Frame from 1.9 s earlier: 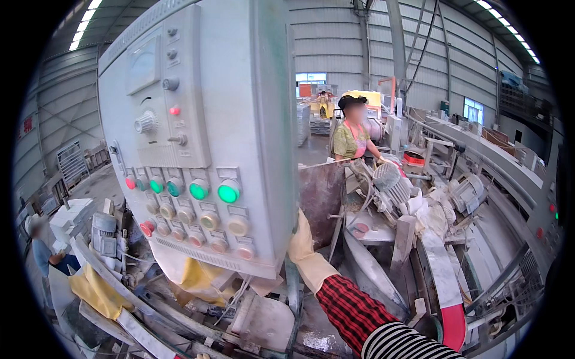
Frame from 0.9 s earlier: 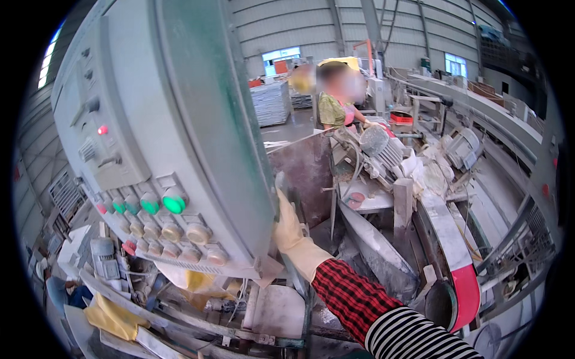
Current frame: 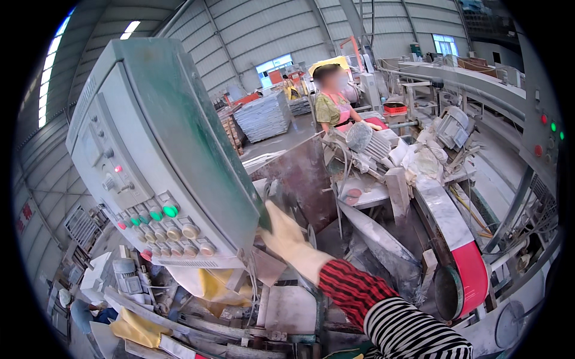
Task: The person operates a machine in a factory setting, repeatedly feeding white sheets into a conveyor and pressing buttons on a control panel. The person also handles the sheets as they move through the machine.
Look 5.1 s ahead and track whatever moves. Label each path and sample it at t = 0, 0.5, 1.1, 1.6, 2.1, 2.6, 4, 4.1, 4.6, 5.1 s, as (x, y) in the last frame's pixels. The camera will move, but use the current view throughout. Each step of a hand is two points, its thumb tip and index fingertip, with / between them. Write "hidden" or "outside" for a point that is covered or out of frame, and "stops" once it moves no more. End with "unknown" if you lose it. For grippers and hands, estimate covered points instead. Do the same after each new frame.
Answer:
small white marble tile: hidden (282, 332) (454, 255) (455, 254) hidden hidden hidden hidden hidden hidden
small white marble tile: hidden hidden hidden hidden outside outside outside outside (271, 352) (426, 264)
left hand: outside (297, 338)/(281, 322) (361, 320)/(360, 304) (331, 327)/(327, 321) (286, 338)/(284, 334) (222, 357)/outside outside outside (292, 358)/(271, 353) (363, 332)/(357, 314)
right hand: (264, 229)/(268, 204) (341, 319)/(338, 312) (448, 261)/(465, 257) (457, 263)/(467, 255) (452, 253)/(450, 249) (341, 291)/(338, 282) (357, 320)/(352, 315) (354, 325)/(348, 320) (335, 332)/(330, 325) (419, 277)/(435, 262)

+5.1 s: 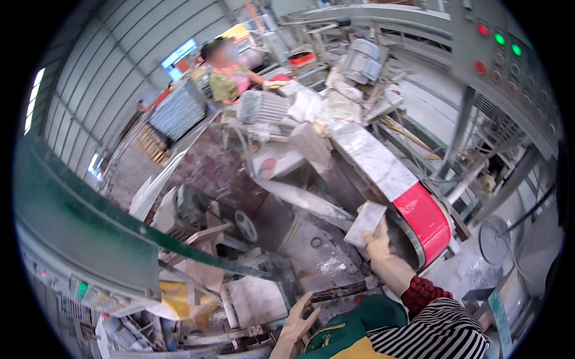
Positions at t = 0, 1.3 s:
small white marble tile: (366, 224) (406, 195)
left hand: (320, 311)/(309, 293) (225, 355)/(210, 354)
right hand: (364, 236)/(379, 215) (337, 251)/(333, 240)

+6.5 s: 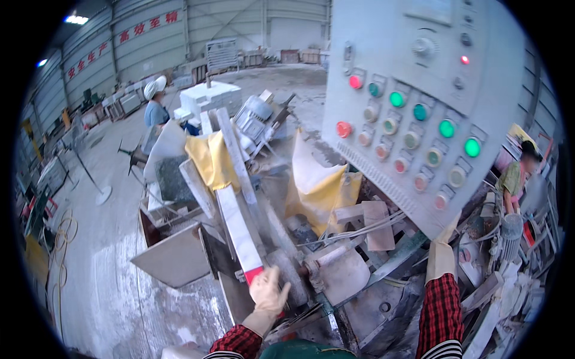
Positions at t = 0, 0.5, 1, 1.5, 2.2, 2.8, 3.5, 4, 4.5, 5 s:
small white marble tile: (249, 258) (251, 259) (337, 299) outside outside outside stops
small white marble tile: hidden hidden hidden hidden hidden hidden hidden hidden (449, 341) outside
left hand: (288, 284)/(277, 267) (261, 271)/(248, 255) (321, 302)/(322, 285) outside/(413, 353) (349, 314)/(352, 302) (257, 244)/(242, 228) (255, 247)/(240, 230) (265, 272)/(258, 254) (404, 355)/(425, 345) (375, 346)/(385, 335)

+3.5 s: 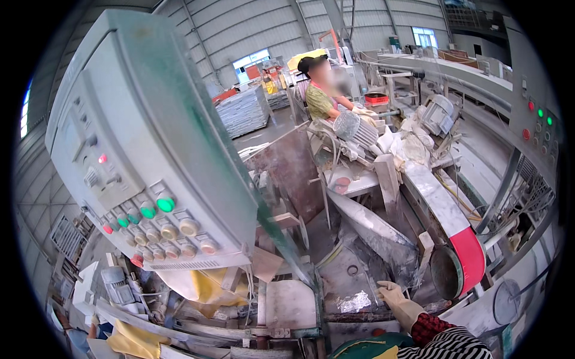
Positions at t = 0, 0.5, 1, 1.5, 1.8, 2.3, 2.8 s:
small white marble tile: hidden hidden (404, 249) (463, 235) (458, 235) stops
left hand: outside outside (391, 294)/(393, 271) (367, 314)/(363, 300) (329, 324)/(322, 316) (225, 350)/(211, 350) outside/(195, 358)
right hand: (379, 289)/(378, 282) (361, 305)/(359, 300) (388, 274)/(396, 256) (453, 243)/(467, 236) (459, 245)/(467, 239) (430, 247)/(433, 240) (373, 271)/(371, 261)

